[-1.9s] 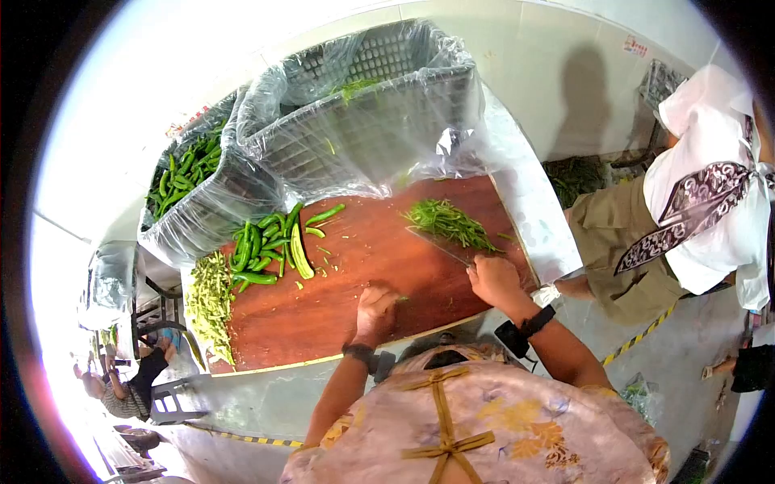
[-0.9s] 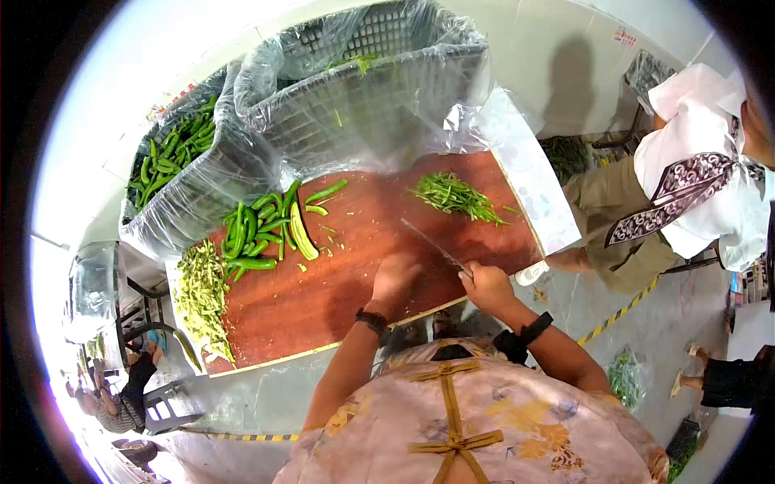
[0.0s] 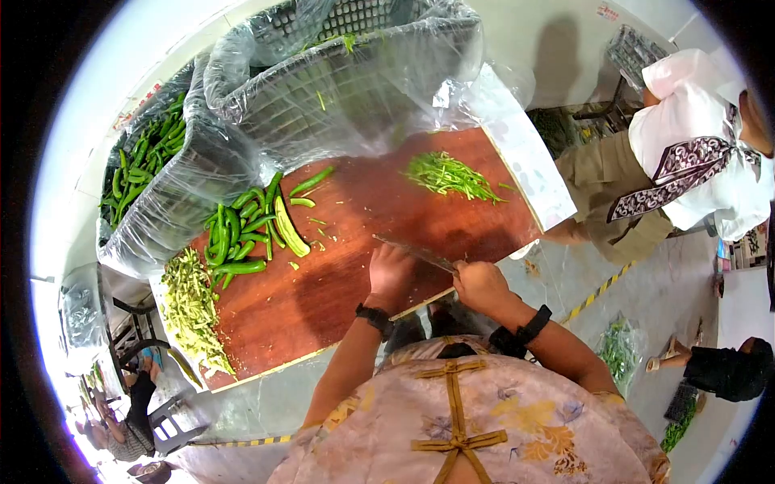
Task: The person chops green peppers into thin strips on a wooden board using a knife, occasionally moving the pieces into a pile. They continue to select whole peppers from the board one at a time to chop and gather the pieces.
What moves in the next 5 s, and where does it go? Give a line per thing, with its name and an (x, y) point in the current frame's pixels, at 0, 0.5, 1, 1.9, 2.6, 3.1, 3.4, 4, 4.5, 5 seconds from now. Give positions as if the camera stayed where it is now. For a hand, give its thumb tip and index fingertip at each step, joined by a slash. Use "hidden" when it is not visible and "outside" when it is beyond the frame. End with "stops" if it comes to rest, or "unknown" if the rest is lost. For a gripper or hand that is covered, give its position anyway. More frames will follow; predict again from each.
kitchen knife: (421, 254) (418, 252) (393, 228) (415, 248) (414, 247) (407, 219) (410, 245) (402, 227) (386, 233) (403, 245)
right hand: (457, 274)/(461, 271) (452, 272)/(459, 270) (423, 248)/(432, 248) (451, 269)/(456, 270) (449, 266)/(457, 267) (433, 247)/(443, 251) (445, 267)/(455, 268) (434, 249)/(444, 253) (420, 257)/(429, 261) (435, 265)/(447, 268)

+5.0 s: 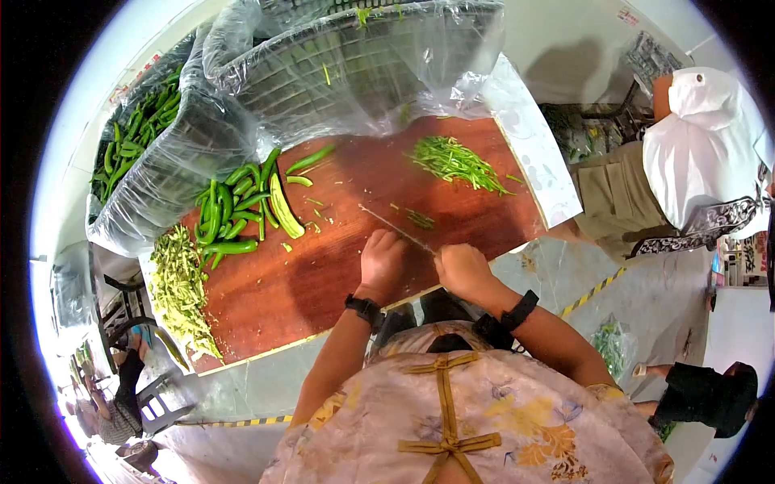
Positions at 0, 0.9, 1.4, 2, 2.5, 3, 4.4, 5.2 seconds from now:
kitchen knife: (403, 234) (414, 233) (414, 239) (406, 240) (405, 239) (386, 218) (383, 230) (383, 228)
right hand: (435, 258)/(447, 261) (443, 255)/(453, 256) (448, 261)/(459, 260) (446, 254)/(455, 251) (444, 254)/(454, 252) (422, 239)/(431, 239) (419, 251)/(430, 252) (417, 248)/(428, 250)

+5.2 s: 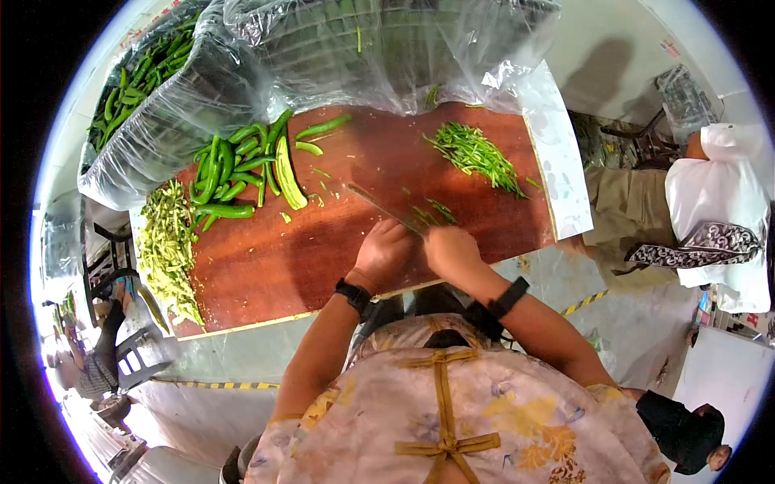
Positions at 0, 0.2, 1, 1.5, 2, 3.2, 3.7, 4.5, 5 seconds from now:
kitchen knife: (392, 213) (400, 200) (407, 208) (413, 222) (415, 220) (420, 260) (451, 202) (450, 234) (454, 228)
long green pepper half: (287, 174) (287, 174) (287, 174) (287, 174) (287, 174) (287, 174) (283, 161) (269, 195) (324, 209)
left hand: (414, 250)/(415, 241) (409, 246)/(414, 238) (412, 245)/(413, 238) (409, 245)/(410, 240) (409, 245)/(412, 238) (327, 213)/(328, 202) (303, 193)/(291, 171) (251, 216)/(254, 205) (336, 240)/(343, 230)
right hand: (425, 240)/(436, 244) (429, 230)/(437, 234) (429, 239)/(441, 244) (437, 258)/(448, 262) (437, 259)/(449, 262) (461, 277)/(469, 273) (484, 232)/(491, 225) (477, 260)/(482, 254) (474, 261)/(483, 259)

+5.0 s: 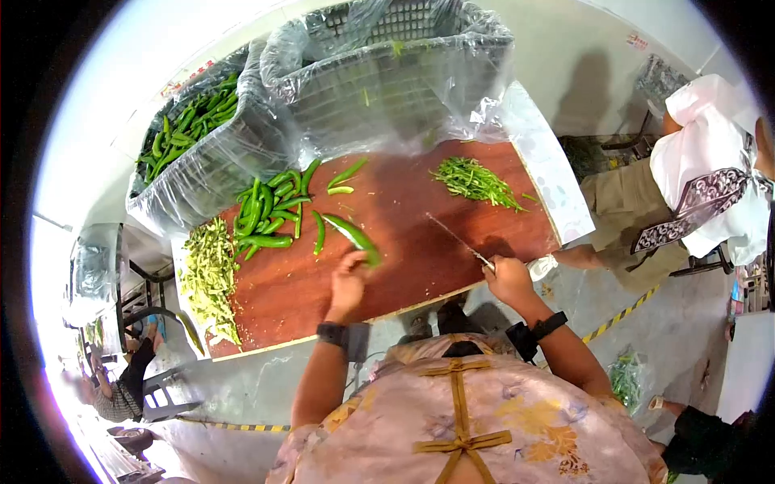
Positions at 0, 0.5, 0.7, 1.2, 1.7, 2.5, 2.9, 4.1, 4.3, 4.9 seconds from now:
kitchen knife: (463, 242) (461, 238) (469, 226) (452, 233) (452, 236) (442, 219) (449, 236) (431, 223) (443, 218) (440, 227)
long green pepper half: (351, 235) (368, 240) (385, 240) (407, 233) stops
left hand: (363, 263)/(369, 254) (398, 253)/(401, 244) (417, 243)/(422, 232) (442, 243)/(447, 237) stops
right hand: (484, 268)/(492, 267) (485, 263)/(493, 263) (490, 253)/(498, 254) (478, 253)/(487, 250) (484, 254)/(491, 252) (469, 236)/(478, 237) (482, 255)/(490, 254) (462, 242)/(471, 249) (470, 241)/(478, 247) (469, 251)/(476, 257)

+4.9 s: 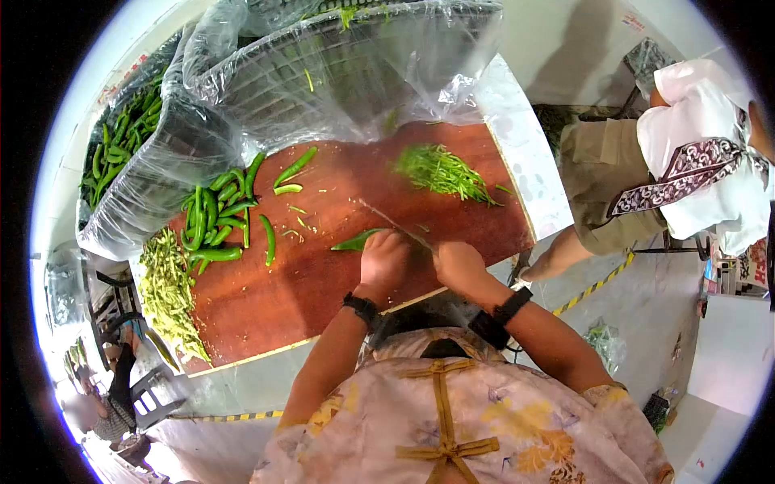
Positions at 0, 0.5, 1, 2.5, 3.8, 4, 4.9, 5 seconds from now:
kitchen knife: (401, 227) (411, 241) (395, 228) (410, 241) (415, 242) (414, 240) stops
long green pepper half: (362, 240) (352, 243) (350, 243) (350, 243) (345, 245) stops
left hand: (403, 250)/(408, 241) (400, 250)/(406, 242) (399, 249)/(404, 242) (397, 251)/(400, 245) (395, 248)/(396, 246) stops
right hand: (435, 255)/(442, 260) (443, 267)/(453, 269) (432, 257)/(439, 260) (442, 268)/(453, 270) (447, 269)/(458, 273) (448, 269)/(459, 272) (440, 268)/(453, 270) (440, 268)/(454, 271)

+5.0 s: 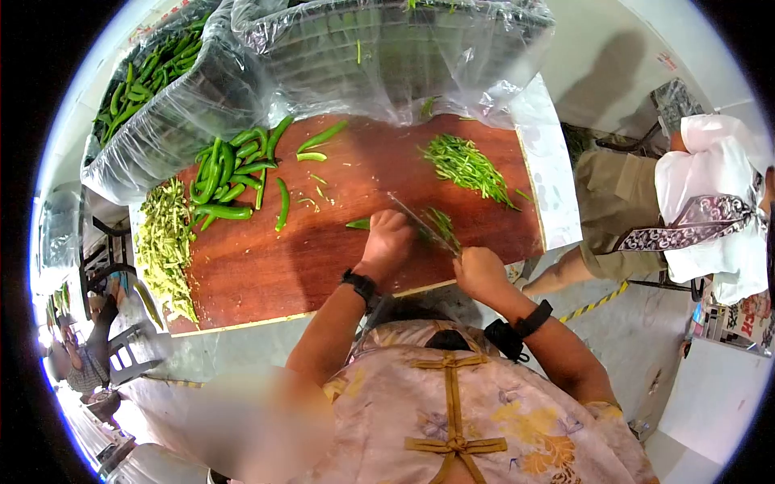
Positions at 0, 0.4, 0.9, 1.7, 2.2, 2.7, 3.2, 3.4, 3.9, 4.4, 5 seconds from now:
kitchen knife: (426, 227) (410, 210) (418, 231) (411, 225) (418, 219) (422, 232) (423, 214) (418, 234) (400, 215) (414, 229) (412, 241)
left hand: (409, 234)/(411, 232) (411, 233)/(412, 232) (402, 233)/(403, 231) (402, 235)/(402, 233) (405, 240)/(410, 232) (401, 237)/(401, 237) (403, 240)/(407, 234) (403, 239)/(407, 232) (402, 239)/(402, 238) (404, 237)/(408, 234) (395, 242)/(401, 237)
right hand: (454, 261)/(466, 266) (432, 243)/(443, 247) (448, 260)/(458, 266) (442, 257)/(451, 263) (439, 246)/(451, 252) (450, 265)/(461, 269) (440, 241)/(448, 247) (446, 265)/(456, 270) (427, 249)/(439, 255) (444, 259)/(455, 264) (447, 266)/(455, 270)

